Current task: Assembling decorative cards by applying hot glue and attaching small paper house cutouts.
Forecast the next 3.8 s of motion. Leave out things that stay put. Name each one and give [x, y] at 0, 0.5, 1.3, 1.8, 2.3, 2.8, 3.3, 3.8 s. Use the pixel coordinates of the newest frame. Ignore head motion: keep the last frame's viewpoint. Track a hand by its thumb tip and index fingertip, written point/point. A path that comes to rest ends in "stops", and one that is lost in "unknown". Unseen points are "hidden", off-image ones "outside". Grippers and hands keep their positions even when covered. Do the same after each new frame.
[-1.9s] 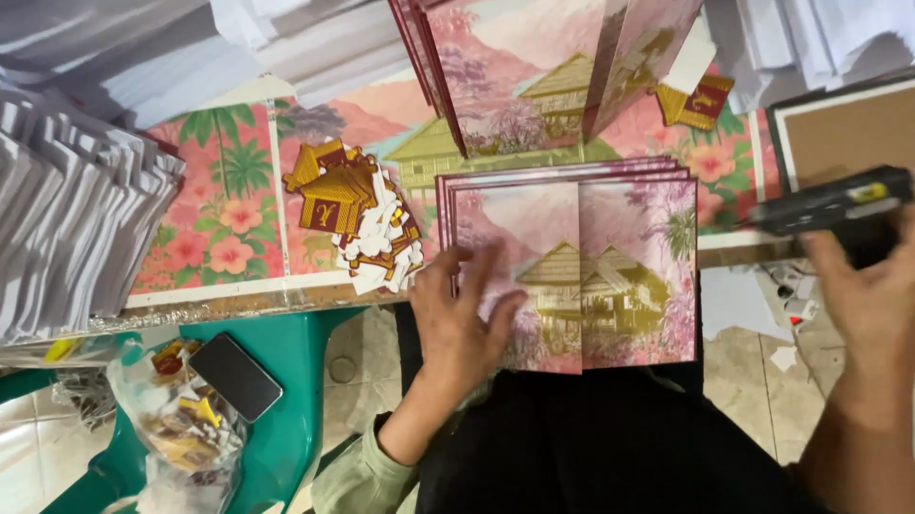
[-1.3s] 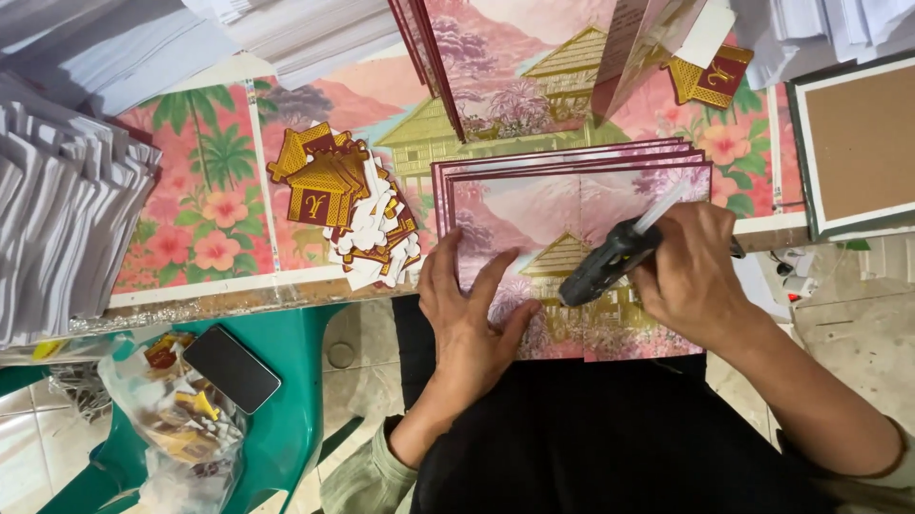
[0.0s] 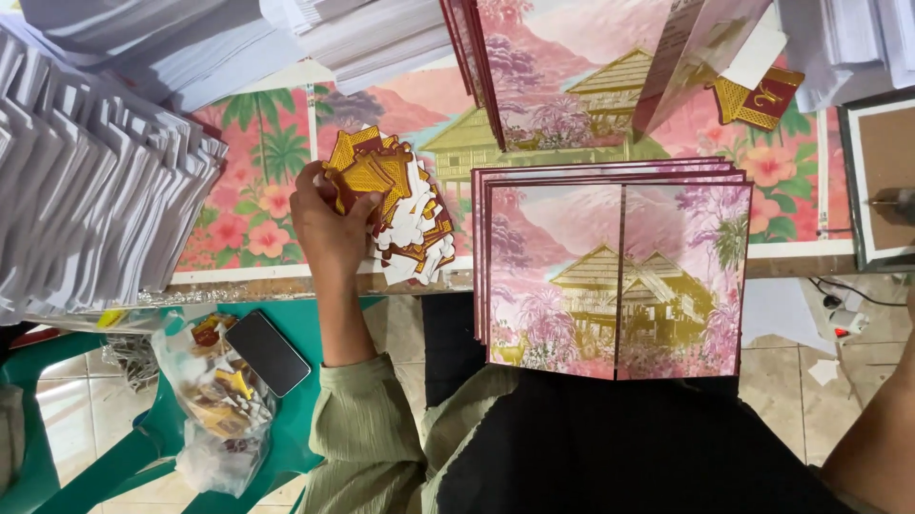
gold paper house cutout: [357, 178] [352, 172] [638, 280] [606, 298] [606, 291] [610, 289] [601, 293] [603, 295]
left hand: [375, 194]/[324, 168] [376, 197]/[324, 179] [597, 267]/[585, 265] [575, 278]/[568, 277] [577, 274]/[571, 268] [620, 343]/[605, 268] [610, 378]/[593, 285] [608, 408]/[621, 314]

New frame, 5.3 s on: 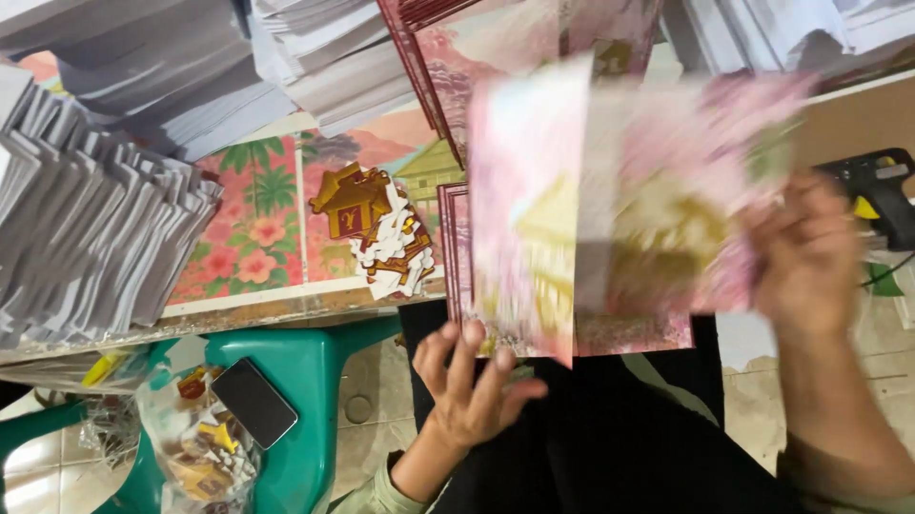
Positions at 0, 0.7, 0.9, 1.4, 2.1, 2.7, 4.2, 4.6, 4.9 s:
black hot glue gun: [866, 174] [836, 176] [629, 234] [561, 187] [752, 161] [793, 154] stops
gold paper house cutout: [349, 208] [349, 208] [349, 208] [349, 208] [346, 206] [372, 211] [604, 252] [577, 268] [572, 276]
gold paper house cutout: hidden hidden hidden hidden hidden hidden [455, 301] [366, 185] [366, 185]
pink illustrated gatefold card: [615, 214] [567, 264] stops
left hand: [543, 388]/[510, 344] [561, 355]/[556, 324] [562, 348]/[557, 319] [557, 342]/[554, 315] [363, 223]/[318, 206] [350, 218]/[339, 212] [426, 310]/[411, 315] [516, 303]/[521, 285] [565, 348]/[557, 277]
right hand: [748, 206]/[776, 181] [842, 213]/[857, 202] [676, 255]/[690, 232] [630, 218]/[633, 206] [805, 231]/[804, 210] unknown

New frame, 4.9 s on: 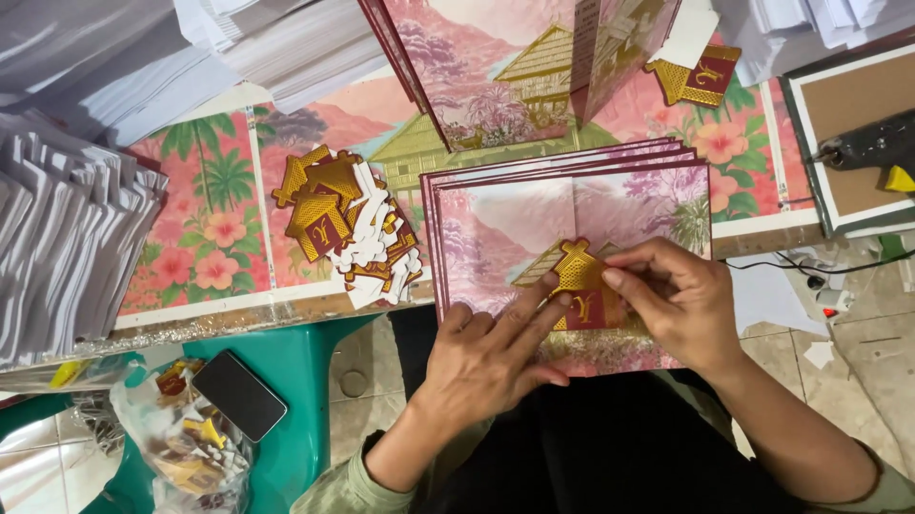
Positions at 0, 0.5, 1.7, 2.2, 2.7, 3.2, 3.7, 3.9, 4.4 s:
black hot glue gun: [872, 146] [872, 146] [872, 146] [722, 200] [594, 247] [617, 209] [873, 144] stops
gold paper house cutout: [317, 226] [317, 226] [317, 226] [317, 226] [317, 226] [317, 226] [444, 359] [474, 337] [588, 326]
pink illustrated gatefold card: [550, 69] [550, 69] [584, 267] stops
left hand: [573, 379]/[564, 296] [573, 373]/[565, 293] [563, 412]/[547, 340] [540, 379]/[542, 338] [540, 379]/[543, 336] [546, 392]/[541, 341] [331, 311]/[503, 283] [339, 295]/[529, 247] [501, 261]/[581, 196]
right hand: [606, 279]/[606, 269] [603, 260]/[603, 260] [734, 260]/[732, 237] unknown

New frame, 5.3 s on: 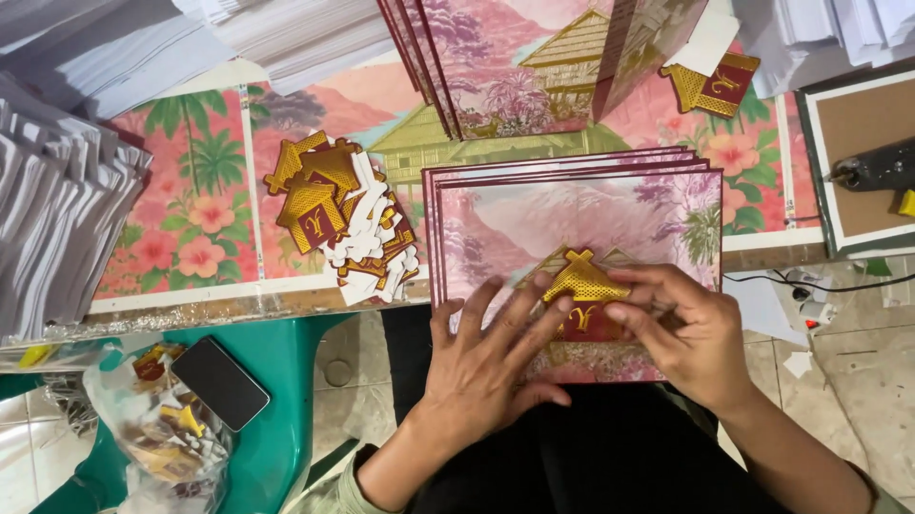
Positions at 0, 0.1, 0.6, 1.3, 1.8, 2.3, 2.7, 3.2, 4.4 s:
black hot glue gun: [879, 168] [879, 168] [879, 168] [879, 168] [879, 168] [867, 189] [625, 255] [613, 232] [892, 175]
gold paper house cutout: [310, 216] [310, 216] [310, 216] [310, 216] [310, 216] [310, 216] [310, 216] [310, 216] [439, 257]
pink illustrated gatefold card: [583, 63] [583, 63] [583, 63] [724, 98] [580, 293] [575, 282] stops
left hand: [575, 396]/[566, 300] [579, 407]/[573, 304] [578, 411]/[571, 302] [573, 415]/[558, 301] [570, 427]/[573, 348] [579, 389]/[580, 368] [552, 397]/[568, 377] [547, 395]/[567, 375] [412, 278]/[401, 275]
right hand: [609, 314]/[612, 277] [606, 312]/[608, 275] [646, 179]/[676, 145] [888, 100]/outside [805, 228]/[835, 205] [818, 243]/outside [652, 266]/[674, 230] [652, 224]/[668, 208] [810, 229]/[826, 191]

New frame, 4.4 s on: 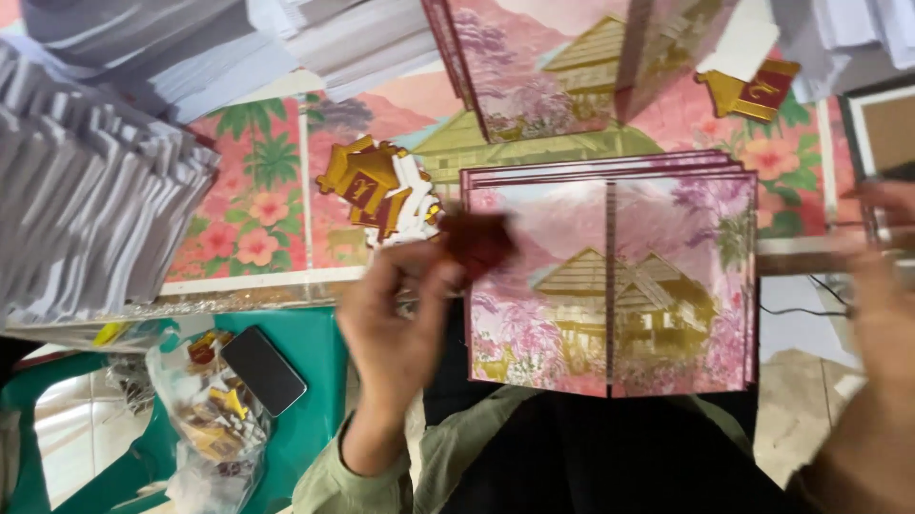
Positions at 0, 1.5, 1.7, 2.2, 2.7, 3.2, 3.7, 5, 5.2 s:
black hot glue gun: [889, 197] [889, 197] [889, 197] [889, 197] [889, 197] outside [819, 180] [849, 147] [884, 168]
gold paper house cutout: [476, 246] [604, 289] [603, 290] [609, 290] hidden hidden hidden hidden hidden
gold paper house cutout: [366, 183] [366, 183] [366, 183] [366, 183] [366, 183] [366, 183] [366, 183] [352, 163] [366, 171]
pink illustrated gatefold card: [600, 64] [600, 64] [600, 64] [634, 21] [652, 198] [598, 269] [610, 248] stops
left hand: [451, 262]/[441, 260] [601, 391]/[598, 293] [602, 391]/[598, 296] [601, 395]/[599, 297] [453, 298]/[468, 249] [539, 297]/[498, 223] [590, 365]/[592, 282] [376, 183]/[323, 155] [389, 191]/[336, 159]
right hand: [847, 228]/[865, 191] [625, 282]/[618, 264] [675, 154]/[706, 127] outside [796, 210]/[799, 169] [903, 196]/outside [816, 216]/[882, 165] [883, 186]/[883, 186] [900, 197]/[883, 206]

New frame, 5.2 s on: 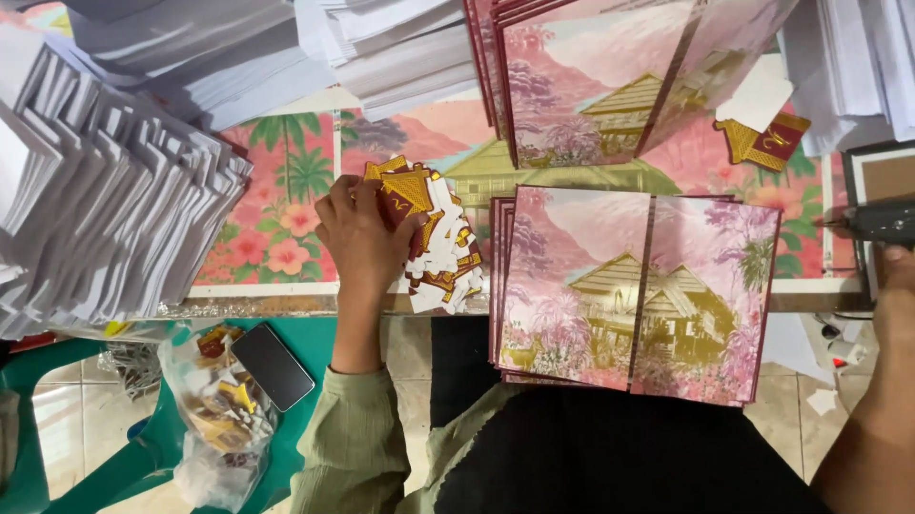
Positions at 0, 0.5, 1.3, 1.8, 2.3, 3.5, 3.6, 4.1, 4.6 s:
black hot glue gun: [879, 221] outside outside outside outside hidden hidden outside [890, 232]
gold paper house cutout: [403, 198] [464, 218] [609, 283] [650, 304] [642, 308] [614, 335] hidden hidden hidden
pink illustrated gatefold card: [646, 83] [646, 83] [646, 83] [646, 83] [646, 83] [740, 144] [689, 265] [637, 294] [639, 292]
left hand: [423, 218]/[374, 185] [457, 227]/[445, 229] [576, 311]/[574, 278] [582, 300]/[590, 249] [615, 398]/[634, 313] [501, 309]/[495, 254] [500, 322]/[498, 263] [590, 396]/[605, 340] [602, 382]/[612, 342]
right hand: [891, 248]/[875, 254] [850, 257]/[872, 246] [644, 285]/[640, 259] [691, 312]/[694, 285] [667, 309]/[665, 287] [846, 240]/[861, 219] [815, 267]/[833, 242] [912, 273]/outside [850, 274]/outside

